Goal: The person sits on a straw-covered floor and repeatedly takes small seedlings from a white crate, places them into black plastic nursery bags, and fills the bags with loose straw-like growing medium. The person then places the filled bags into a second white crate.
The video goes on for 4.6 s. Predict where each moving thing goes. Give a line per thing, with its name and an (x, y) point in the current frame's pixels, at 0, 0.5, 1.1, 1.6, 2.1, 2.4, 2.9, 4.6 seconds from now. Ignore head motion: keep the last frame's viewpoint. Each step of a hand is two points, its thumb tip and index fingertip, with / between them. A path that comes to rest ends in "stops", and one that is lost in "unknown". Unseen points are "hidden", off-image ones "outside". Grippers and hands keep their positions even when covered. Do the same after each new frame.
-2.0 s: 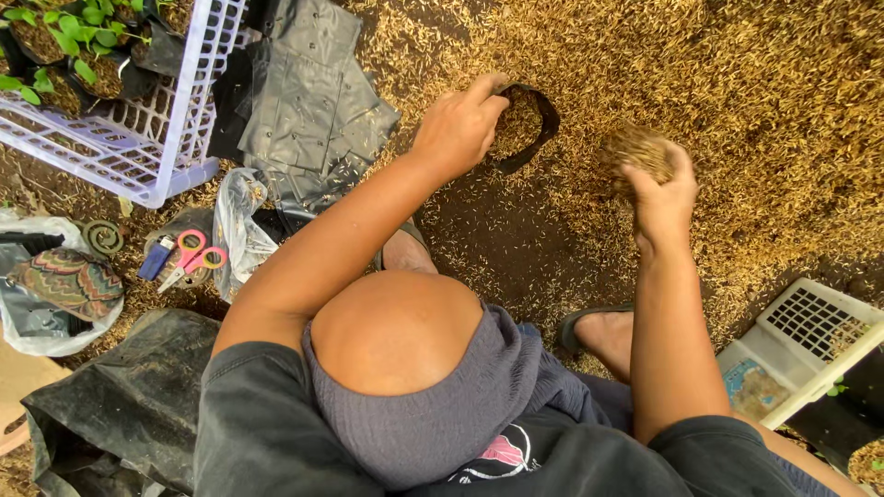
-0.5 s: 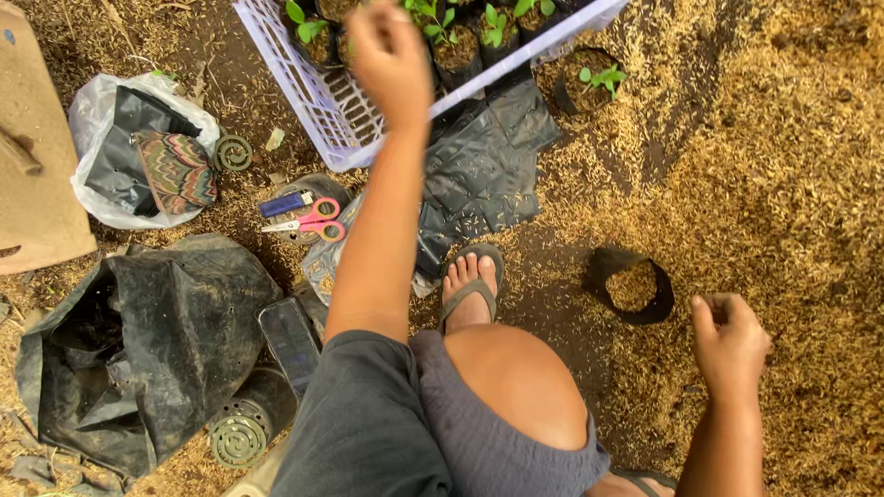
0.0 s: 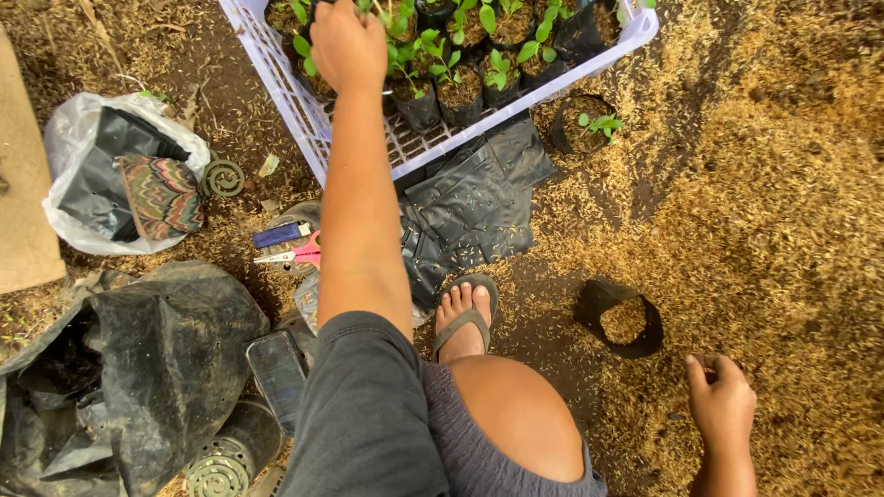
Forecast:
green seedling with root ball: (398, 22) (538, 28) outside outside outside outside outside outside
small dusty black seedling bag: (398, 33) (524, 64) outside outside outside outside outside outside
long pale dry leaf stalk: (377, 10) outside outside outside outside outside hidden hidden
left hand: (368, 15)/(355, 18) (476, 7)/(469, 8) outside outside outside outside (766, 276)/(801, 237) unknown
right hand: (691, 359)/(700, 365) (702, 356)/(705, 337) outside outside outside outside outside outside

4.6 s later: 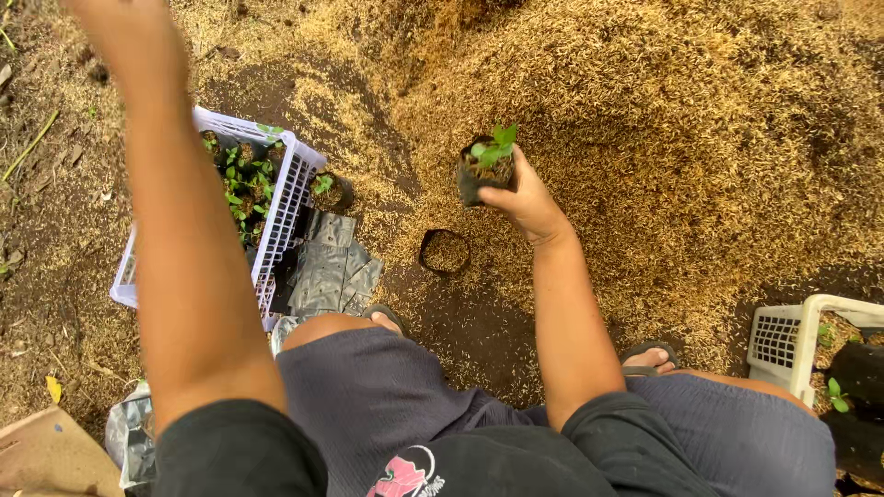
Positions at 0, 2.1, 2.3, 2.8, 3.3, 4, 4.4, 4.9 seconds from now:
green seedling with root ball: (489, 157) (460, 137) (479, 127) (428, 142) (448, 144) (465, 161) (531, 158) (514, 168)
small dusty black seedling bag: (485, 177) (457, 159) (469, 149) (426, 164) (444, 162) (452, 176) (494, 163) (485, 177)
right hand: (480, 193)/(483, 138) (450, 174)/(465, 119) (468, 170)/(481, 99) (399, 201)/(450, 120) (414, 196)/(454, 125) (437, 219)/(475, 108) (529, 145)/(495, 128) (520, 156)/(477, 156)

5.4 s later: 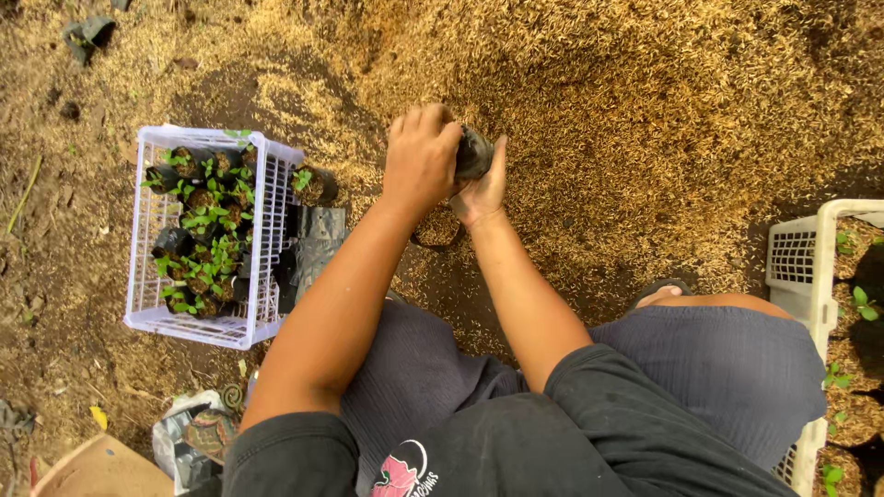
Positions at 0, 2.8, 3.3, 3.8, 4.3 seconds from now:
left hand: (456, 142)/(454, 134) (494, 188)/(487, 168) (436, 231)/(437, 225) (442, 231)/(436, 222) (443, 232)/(446, 228)

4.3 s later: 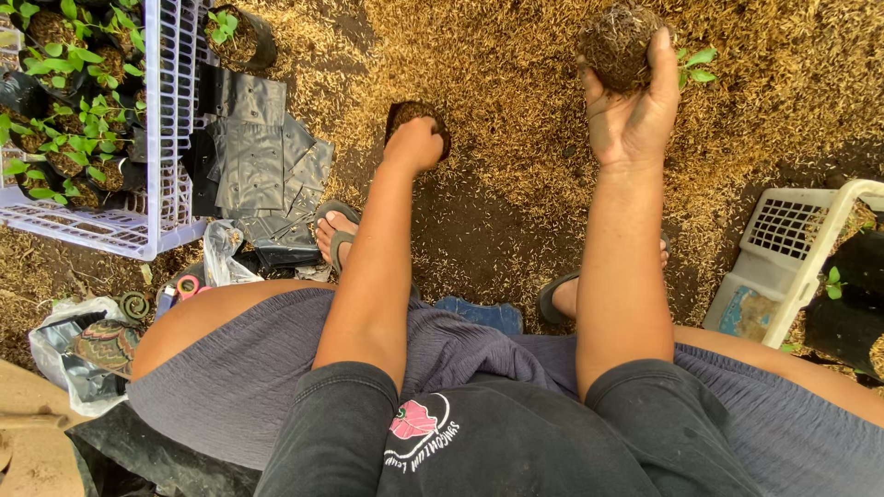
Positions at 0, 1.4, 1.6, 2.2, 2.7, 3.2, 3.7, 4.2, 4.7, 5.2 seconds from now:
green seedling with root ball: (623, 48) (411, 120) (416, 122) (415, 131) stops
left hand: (429, 137)/(431, 131) (400, 122)/(396, 118) (408, 132)/(407, 128) (373, 94)/(365, 97) (380, 113)/(368, 120) (380, 118)/(365, 105) (390, 125)/(386, 116) (394, 120)/(389, 106) (376, 107)/(377, 112) (383, 114)/(378, 114)
right hand: (666, 33)/(636, 23) (426, 135)/(419, 94) (430, 134)/(423, 97) (473, 99)/(483, 62) (506, 122)/(519, 110) (500, 135)/(551, 85) (513, 95)/(530, 72) (423, 110)/(426, 71) (387, 79)/(397, 82) (518, 67)/(520, 59)

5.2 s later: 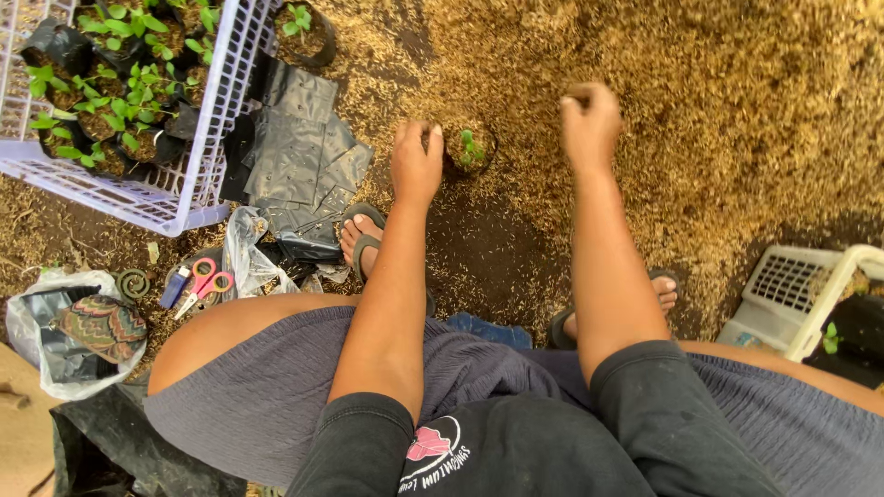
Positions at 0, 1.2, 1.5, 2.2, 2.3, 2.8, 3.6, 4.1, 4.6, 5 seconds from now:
left hand: (435, 130)/(427, 130) (426, 153)/(423, 142) (421, 146)/(414, 141) (427, 152)/(418, 145) (427, 152)/(418, 145) (442, 132)/(434, 131) (437, 157)/(431, 147) (455, 184)/(458, 170) (448, 179)/(445, 165) (446, 185)/(443, 172)
right hand: (567, 107)/(569, 100) (506, 122)/(515, 90) (450, 154)/(449, 111) (483, 135)/(481, 116) (491, 137)/(487, 121) (485, 127)/(478, 122) (548, 176)/(593, 146) (554, 156)/(564, 145) (494, 139)/(494, 123) (499, 150)/(508, 148)

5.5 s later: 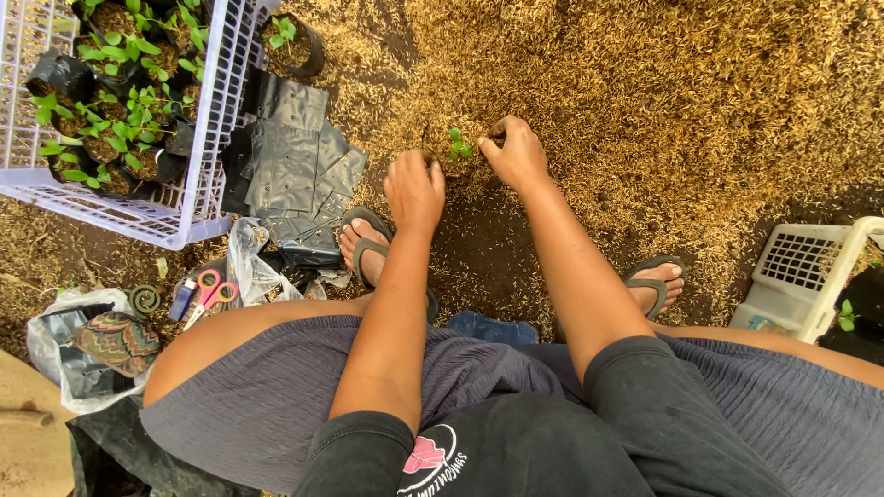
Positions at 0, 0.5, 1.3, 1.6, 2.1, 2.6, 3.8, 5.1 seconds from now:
left hand: (437, 166)/(423, 157) (432, 164)/(412, 146) (456, 182)/(451, 174) (430, 163)/(424, 162) (430, 147)/(413, 139) (431, 152)/(414, 140) (429, 146)/(420, 142) (462, 123)/(460, 117)
right hand: (484, 142)/(498, 139) (495, 139)/(503, 142) (574, 167)/(591, 148) (558, 141)/(572, 126) (485, 123)/(486, 112) (489, 147)/(500, 146) (484, 110)/(481, 110) (474, 101)/(475, 124)

